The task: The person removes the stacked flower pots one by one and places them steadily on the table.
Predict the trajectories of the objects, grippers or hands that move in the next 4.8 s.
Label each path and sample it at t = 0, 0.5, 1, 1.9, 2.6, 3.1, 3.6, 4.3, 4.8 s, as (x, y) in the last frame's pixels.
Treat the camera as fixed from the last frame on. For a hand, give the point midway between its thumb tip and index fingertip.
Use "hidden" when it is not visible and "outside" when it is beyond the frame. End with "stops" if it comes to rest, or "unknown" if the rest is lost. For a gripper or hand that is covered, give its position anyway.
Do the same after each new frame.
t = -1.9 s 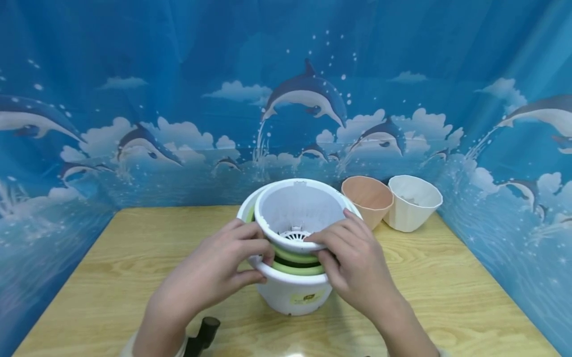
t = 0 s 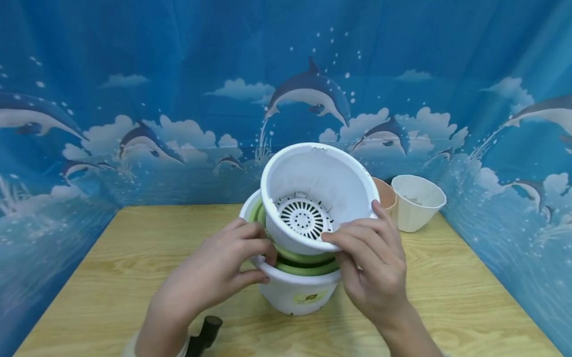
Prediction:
small white flower pot: (317, 200) (328, 196) (349, 184) (385, 169) (398, 164) (402, 166) (389, 172) (368, 178) (359, 181)
small green flower pot: (301, 258) (301, 258) (301, 258) (301, 258) (297, 229) (292, 231) (288, 235) (285, 238) (280, 241)
large white flower pot with nested green pot: (299, 264) (300, 262) (301, 255) (302, 249) (297, 250) (292, 250) (289, 254) (285, 257) (282, 260)
left hand: (270, 276) (270, 277) (271, 277) (272, 277) (269, 284) (265, 290) (258, 296) (255, 300) (251, 305)
right hand: (329, 241) (343, 241) (366, 232) (405, 216) (406, 204) (404, 200) (392, 201) (369, 207) (366, 208)

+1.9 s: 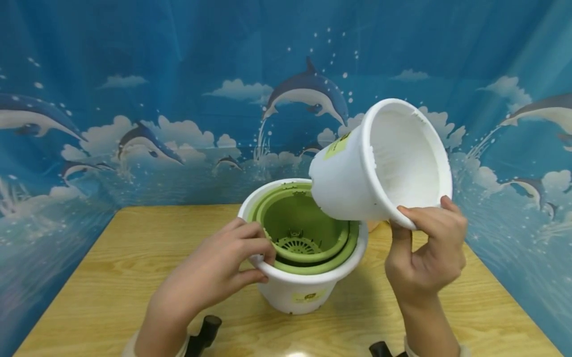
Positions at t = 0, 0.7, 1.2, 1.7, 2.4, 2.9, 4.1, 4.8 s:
small white flower pot: (382, 167) (394, 162) (397, 163) (385, 169) (364, 176) (355, 180) (334, 195) (326, 199)
small green flower pot: (299, 227) (294, 227) (288, 229) (283, 232) (280, 235) (276, 238) (271, 241) (271, 244)
large white flower pot with nested green pot: (300, 248) (295, 248) (290, 249) (287, 253) (283, 255) (280, 258) (274, 262) (273, 263)
left hand: (270, 276) (267, 283) (263, 289) (256, 294) (253, 299) (249, 304) (244, 313) (243, 316)
right hand: (401, 214) (403, 202) (401, 197) (389, 199) (367, 205) (364, 207) (341, 215) (331, 224)

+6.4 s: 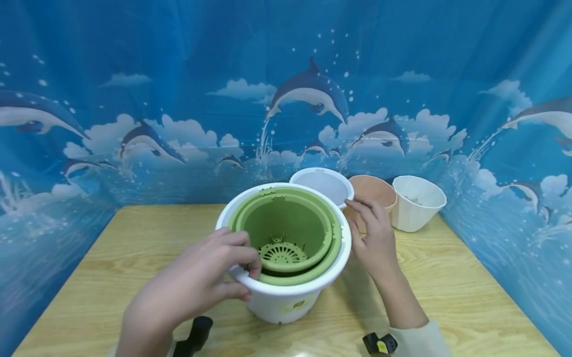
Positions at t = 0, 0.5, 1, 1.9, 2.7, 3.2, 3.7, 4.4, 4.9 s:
small green flower pot: (284, 231) (285, 228) (285, 228) (286, 228) (292, 225) stops
left hand: (254, 294) (259, 287) (259, 286) (259, 286) (256, 284) stops
right hand: (346, 211) (327, 227) (300, 254) (301, 258) (307, 246) (302, 257) (308, 249) stops

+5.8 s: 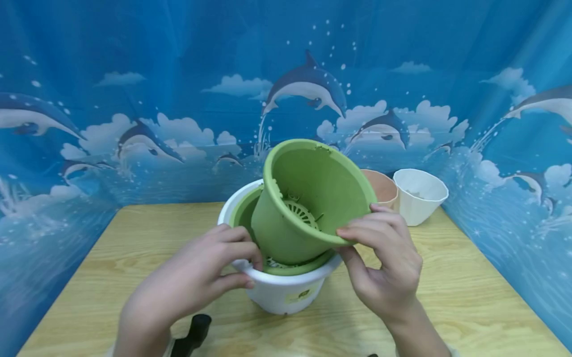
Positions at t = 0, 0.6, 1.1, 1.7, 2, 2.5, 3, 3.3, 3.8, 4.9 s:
small green flower pot: (313, 201) (331, 187) (355, 178) (367, 173) (371, 173) (375, 174) (383, 172) (387, 174) (392, 178) (398, 182)
right hand: (337, 239) (362, 237) (379, 231) (390, 222) (390, 219) (393, 214) (400, 211) (405, 208) (412, 204) (418, 194)

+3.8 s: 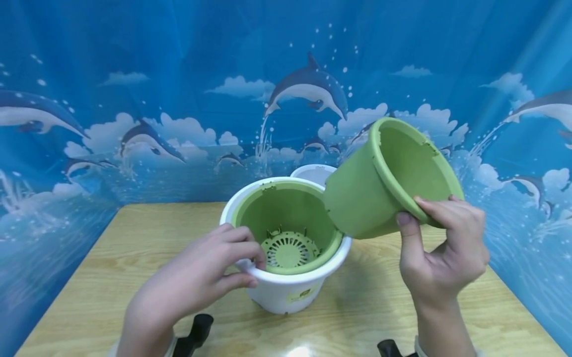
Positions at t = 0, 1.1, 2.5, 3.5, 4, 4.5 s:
small green flower pot: (393, 179) (399, 184) (401, 189) (400, 192) (401, 193) (406, 192)
right hand: (413, 205) (419, 196) (424, 196) (425, 198) (426, 197) (430, 196)

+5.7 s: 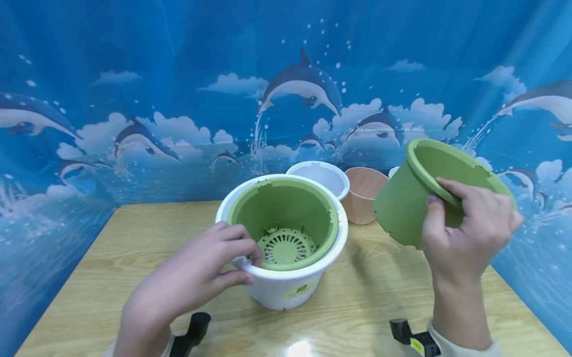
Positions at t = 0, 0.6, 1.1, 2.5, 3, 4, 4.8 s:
small green flower pot: (434, 193) (417, 211) (412, 226) (416, 232) stops
right hand: (443, 187) (428, 189) (407, 201) (385, 220) (382, 221) (293, 259) (283, 271)

